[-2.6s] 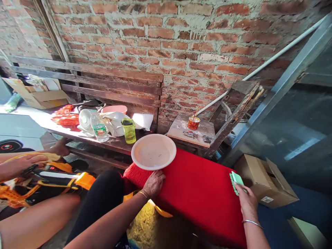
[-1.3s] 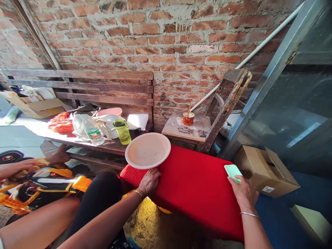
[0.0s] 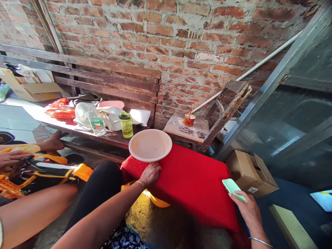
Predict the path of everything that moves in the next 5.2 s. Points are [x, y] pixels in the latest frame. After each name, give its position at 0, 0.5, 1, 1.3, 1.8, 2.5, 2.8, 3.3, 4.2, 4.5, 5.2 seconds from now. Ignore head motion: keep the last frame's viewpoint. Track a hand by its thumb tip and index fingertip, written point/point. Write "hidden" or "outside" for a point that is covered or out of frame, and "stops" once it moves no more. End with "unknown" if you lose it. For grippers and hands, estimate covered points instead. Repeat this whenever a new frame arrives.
mint green scrub brush: [232, 187] [228, 191] [226, 190] [237, 191] [238, 192] [239, 191] [214, 174] [236, 183] [216, 174] [180, 165] [207, 169]
right hand: [232, 192]/[235, 194] [230, 198]/[232, 198] [227, 197]/[229, 196] [235, 195]/[238, 197] [235, 195]/[238, 198] [234, 191]/[238, 196] [211, 176]/[214, 180] [230, 182]/[234, 187] [213, 175]/[217, 180] [177, 170]/[181, 171] [205, 170]/[207, 175]

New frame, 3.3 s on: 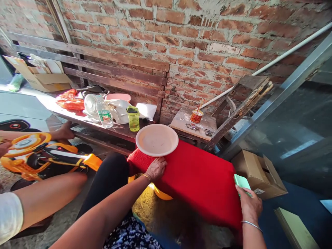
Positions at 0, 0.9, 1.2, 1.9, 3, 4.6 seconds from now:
mint green scrub brush: [242, 184] [223, 173] [185, 162] [213, 168] hidden [215, 159]
right hand: [237, 182]/[240, 188] [220, 174]/[222, 179] [183, 166]/[186, 167] [211, 168]/[213, 174] unknown

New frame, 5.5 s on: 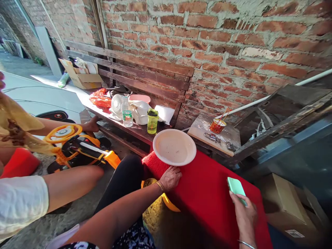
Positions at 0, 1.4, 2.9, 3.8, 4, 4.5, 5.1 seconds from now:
mint green scrub brush: [236, 188] [204, 179] [195, 182] [197, 196] [239, 218] [196, 203] [221, 206]
right hand: [227, 188]/[228, 193] [202, 183]/[205, 187] [195, 187]/[197, 190] [195, 205]/[198, 205] [235, 223]/[237, 228] [196, 213]/[198, 213] [218, 214]/[220, 217]

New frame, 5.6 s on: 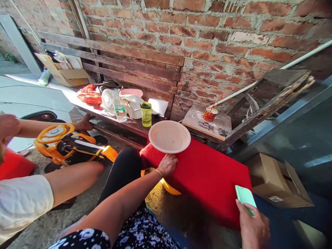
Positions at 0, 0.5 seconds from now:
mint green scrub brush: [245, 198] [193, 170]
right hand: [237, 197]/[240, 203] [192, 175]/[194, 178]

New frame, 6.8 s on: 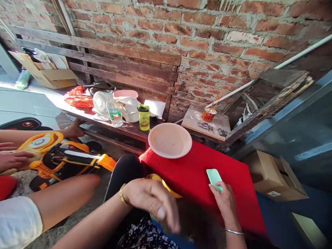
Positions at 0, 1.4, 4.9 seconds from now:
mint green scrub brush: [215, 178] [234, 193] hidden
left hand: [168, 214]/[176, 206] [181, 174]/[183, 167] [180, 174]/[182, 168]
right hand: [212, 182]/[215, 185] [227, 194]/[232, 199] unknown

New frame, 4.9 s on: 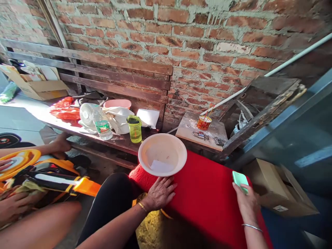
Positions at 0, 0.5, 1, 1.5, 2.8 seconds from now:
mint green scrub brush: hidden [227, 176] [267, 209] [223, 187] [247, 201]
left hand: [174, 193]/[177, 184] [174, 192]/[177, 184] [172, 191]/[175, 182] [178, 188]/[176, 184] [178, 187]/[181, 179]

